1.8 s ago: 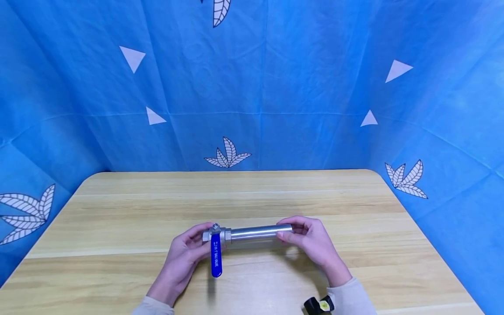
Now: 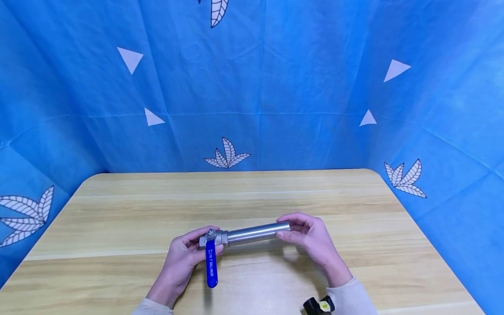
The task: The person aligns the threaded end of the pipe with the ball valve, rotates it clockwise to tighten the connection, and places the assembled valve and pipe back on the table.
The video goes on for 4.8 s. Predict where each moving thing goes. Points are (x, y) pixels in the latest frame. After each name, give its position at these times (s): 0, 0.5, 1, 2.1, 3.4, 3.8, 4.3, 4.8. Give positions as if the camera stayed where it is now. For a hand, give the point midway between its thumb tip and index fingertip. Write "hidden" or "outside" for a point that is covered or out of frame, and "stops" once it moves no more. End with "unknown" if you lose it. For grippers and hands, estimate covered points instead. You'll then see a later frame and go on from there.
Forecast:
steel ball valve with blue handle: (212, 239) (212, 240) (211, 239) (211, 238) (224, 224) stops
threaded steel pipe: (258, 232) (258, 233) (258, 232) (258, 232) (265, 219) stops
left hand: (216, 236) (215, 236) (215, 237) (215, 236) (217, 223) stops
right hand: (275, 230) (274, 228) (274, 232) (272, 231) (281, 219) (280, 221) stops

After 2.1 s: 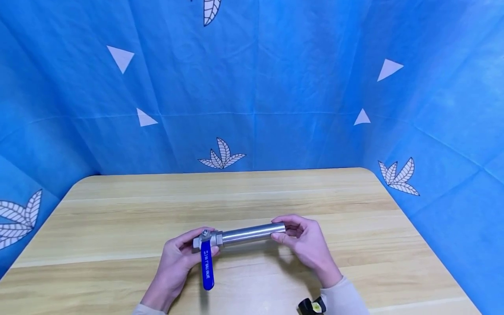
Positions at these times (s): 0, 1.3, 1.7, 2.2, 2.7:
steel ball valve with blue handle: (206, 240) (219, 225) stops
threaded steel pipe: (254, 233) (261, 220) stops
left hand: (210, 238) (213, 224) stops
right hand: (268, 231) (277, 219) (276, 221) stops

